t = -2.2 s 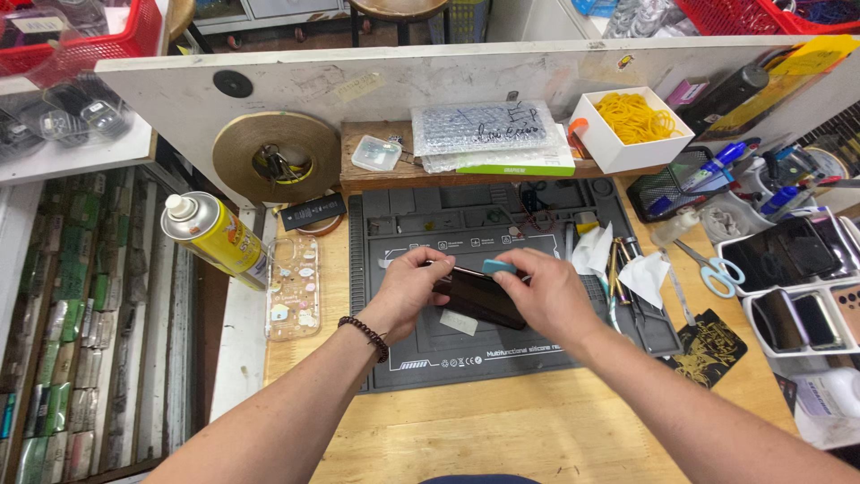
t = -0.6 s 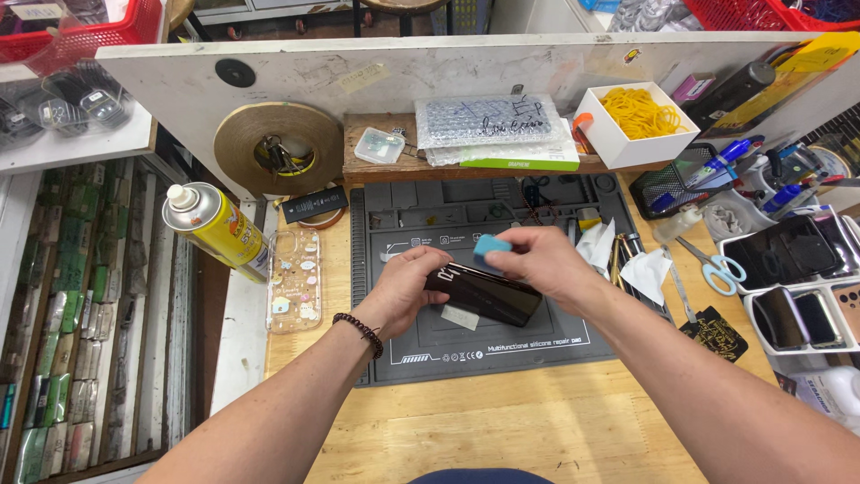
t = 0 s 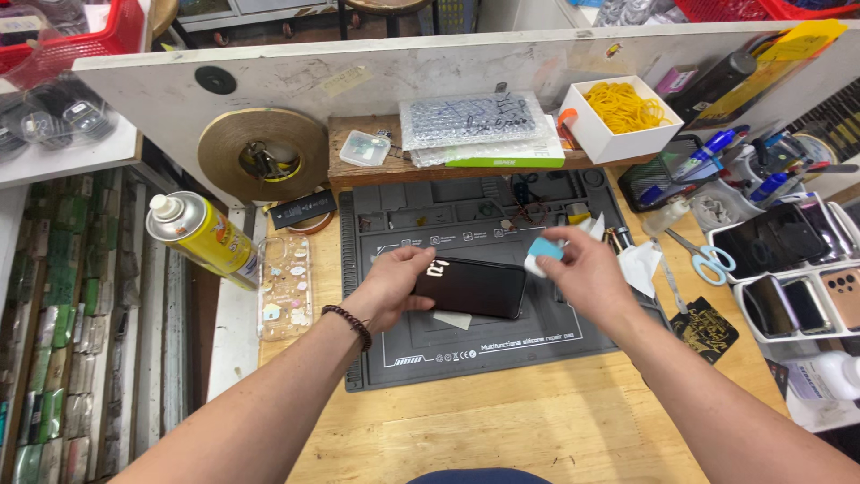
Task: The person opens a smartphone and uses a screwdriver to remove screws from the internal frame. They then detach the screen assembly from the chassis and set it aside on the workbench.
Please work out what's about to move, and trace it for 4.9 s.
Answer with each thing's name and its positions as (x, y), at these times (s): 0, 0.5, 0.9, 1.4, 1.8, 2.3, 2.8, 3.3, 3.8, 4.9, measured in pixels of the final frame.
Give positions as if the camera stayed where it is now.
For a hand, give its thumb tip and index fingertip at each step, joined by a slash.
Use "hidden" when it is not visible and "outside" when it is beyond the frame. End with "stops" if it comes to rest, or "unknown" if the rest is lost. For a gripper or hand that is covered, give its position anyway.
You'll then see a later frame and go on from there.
smartphone: (470, 286) (464, 281) (443, 269) (450, 285) (451, 285) (468, 292) (468, 293) (471, 289) (475, 291) (493, 269)
blue pry card: (543, 253) hidden hidden hidden hidden hidden hidden hidden (538, 285) (538, 285)
left hand: (430, 252)/(435, 265) (437, 231)/(439, 244) (438, 223)/(424, 227) (434, 214)/(449, 260) (465, 234)/(430, 220) (480, 244)/(453, 222) (474, 245)/(454, 218) (490, 299)/(470, 221) (498, 300)/(465, 219) (450, 235)/(481, 247)
right hand: (537, 261)/(542, 238) (490, 325)/(484, 254) (465, 303)/(452, 278) (474, 296)/(455, 272) (482, 315)/(479, 311) (478, 280)/(475, 264) (477, 268)/(470, 256) (479, 251)/(473, 218) (494, 215)/(483, 210) (543, 244)/(509, 246)

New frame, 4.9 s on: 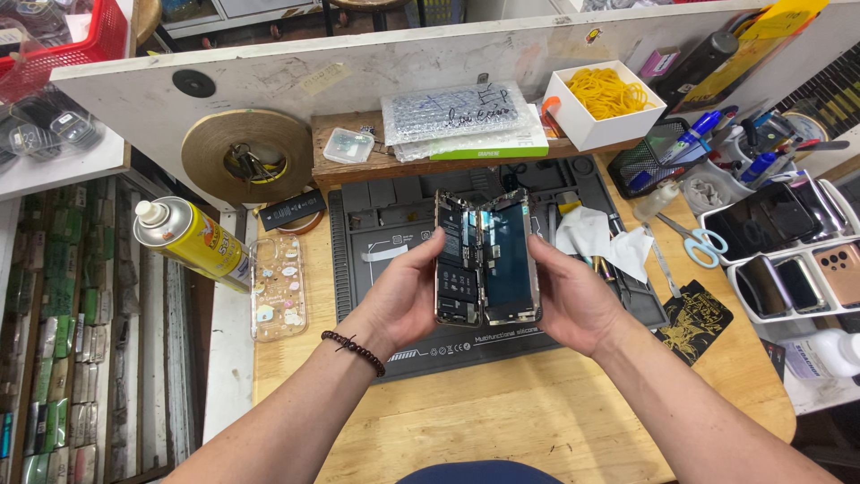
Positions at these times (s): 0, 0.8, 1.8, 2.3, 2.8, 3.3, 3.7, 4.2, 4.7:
smartphone: (484, 262) (463, 273) (455, 278) stops
crumpled white wipes: (582, 233) (582, 233) (582, 233) (582, 233) (582, 233) (581, 229) (591, 232) (589, 216) (545, 170)
left hand: (439, 229)/(471, 240) (436, 280)/(446, 276) (410, 235)/(415, 233) (424, 242)/(431, 244) (420, 240)/(431, 233) (417, 222)/(428, 234) (414, 223)/(424, 234) (411, 220)/(419, 233) (413, 234)/(422, 235)
right hand: (532, 235)/(499, 238) (478, 244)/(464, 241) (456, 248)/(445, 242) (533, 272)/(532, 266) (545, 288)/(545, 279) (604, 232)/(608, 229) (617, 250)/(641, 244) (607, 204)/(608, 189) (618, 227)/(625, 231)

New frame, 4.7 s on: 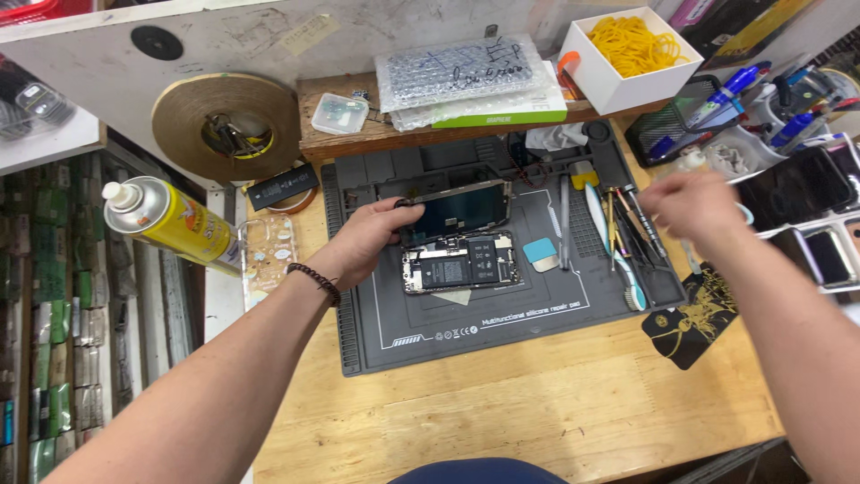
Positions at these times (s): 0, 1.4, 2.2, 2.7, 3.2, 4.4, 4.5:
gold screwdriver: (611, 226) (610, 209) (633, 205) (607, 208) (565, 225) (611, 228) (611, 228)
grey pen-shaped tool: (564, 219) (564, 219) (564, 219) (564, 219) (564, 219) (614, 173) (690, 145)
left hand: (415, 209)/(424, 210) (430, 224)/(439, 223) (429, 222)/(438, 219) (428, 201)/(428, 212) (428, 201)/(427, 211) (426, 198)/(434, 215) (425, 200)/(433, 215)
right hand: (633, 198)/(640, 201) (606, 236)/(611, 229) (635, 191)/(624, 191) (604, 216)/(594, 209) (569, 242)/(583, 235) (624, 214)/(631, 214) (682, 193)/(704, 189)

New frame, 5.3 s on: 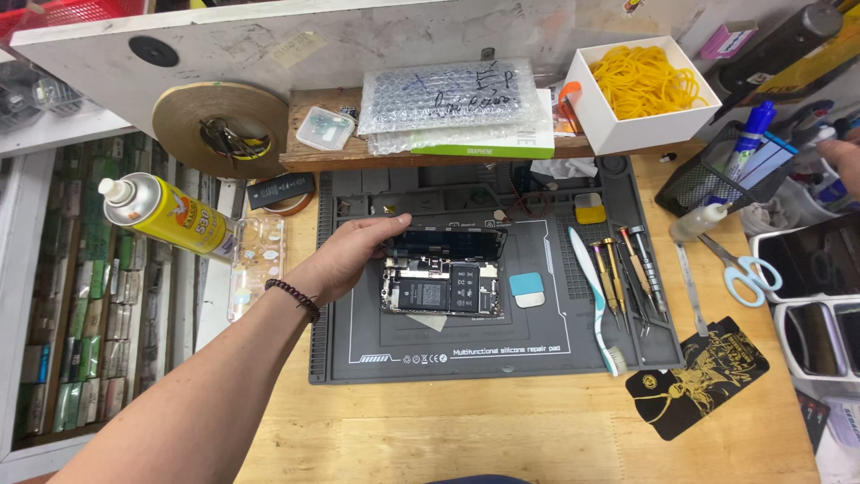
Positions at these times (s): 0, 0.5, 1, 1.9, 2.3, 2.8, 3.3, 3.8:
smartphone: (442, 280) (443, 275) (453, 269) stops
copper-colored screwdriver: (634, 262) (634, 262) (634, 262) (679, 243) (680, 257) (491, 256) (464, 268) (457, 264)
silver screwdriver: (649, 265) (649, 265) (649, 265) (659, 242) (660, 243) (658, 264) stops
left hand: (405, 221)/(417, 236) (409, 215)/(420, 234) (421, 211)/(432, 224) (426, 213)/(435, 224) (425, 212)/(435, 224) (426, 199)/(439, 217) (433, 197)/(439, 212) (435, 197)/(437, 215)
right hand: (794, 112)/(803, 113) (722, 230)/(731, 230) (647, 265)/(656, 256) (672, 252)/(683, 253) (677, 249)/(686, 240) (512, 246)/(521, 237) (488, 257)/(494, 255) (479, 257)/(486, 252)

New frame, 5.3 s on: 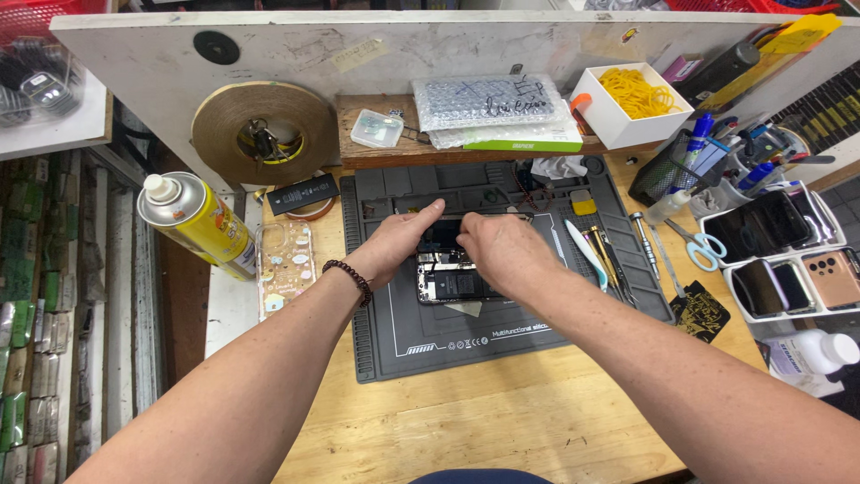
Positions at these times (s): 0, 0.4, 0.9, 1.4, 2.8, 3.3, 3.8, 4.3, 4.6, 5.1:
smartphone: (449, 269) (449, 269) (448, 268) (448, 269) (463, 269) (463, 269) (465, 268) (463, 266) (458, 265) (465, 263)
blue pry card: (547, 269) (547, 269) (547, 269) (547, 269) (547, 269) (547, 269) (547, 269) (557, 274) (581, 276) (587, 279)
copper-colored screwdriver: hidden hidden (468, 240) (475, 249) (546, 259) (547, 262) (548, 266) (562, 270) (587, 277) (550, 270)
left hand: (440, 203)/(434, 224) (440, 204)/(435, 221) (438, 203)/(436, 224) (438, 204)/(434, 227) (429, 204)/(422, 224) (430, 204)/(421, 225) (432, 203)/(424, 225) (430, 202)/(430, 225) (423, 200)/(428, 225) (430, 200)/(432, 221)
right hand: (462, 243)/(471, 239) (463, 250)/(465, 236) (463, 249)/(469, 242) (476, 250)/(463, 240) (558, 272)/(550, 243) (556, 276)/(529, 241) (565, 277)/(543, 250) (547, 280)/(560, 262) (574, 283)/(587, 263) (558, 281)/(549, 263)

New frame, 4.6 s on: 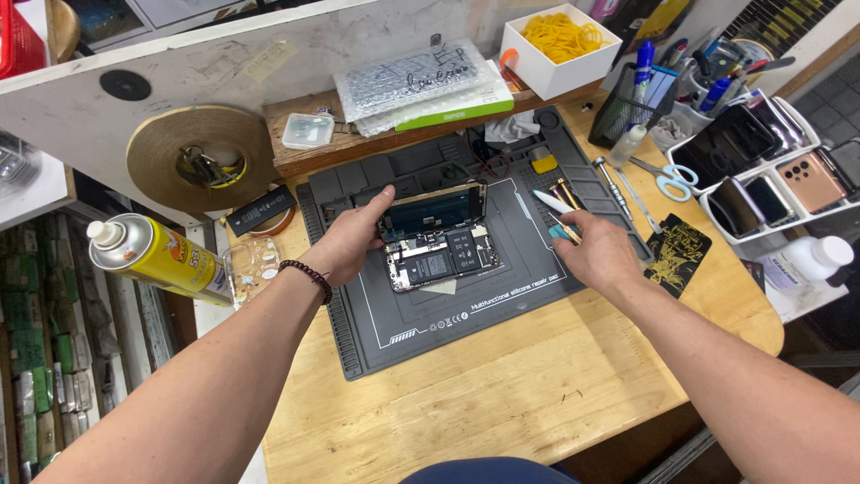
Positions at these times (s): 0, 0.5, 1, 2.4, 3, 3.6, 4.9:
smartphone: (439, 247) (446, 244) (445, 247) (445, 247) (432, 254) (431, 254) (422, 254)
copper-colored screwdriver: (570, 233) (524, 233) (497, 220) (482, 210) (451, 224) (451, 223) hidden
left hand: (388, 190)/(403, 214) (396, 190)/(407, 210) (406, 190)/(406, 210) stops
right hand: (557, 241)/(568, 218) (534, 242)/(523, 226) (475, 212)/(465, 215) (470, 216)/(480, 177) (445, 228)/(445, 218) (446, 230)/(443, 215) (425, 238)/(426, 232)

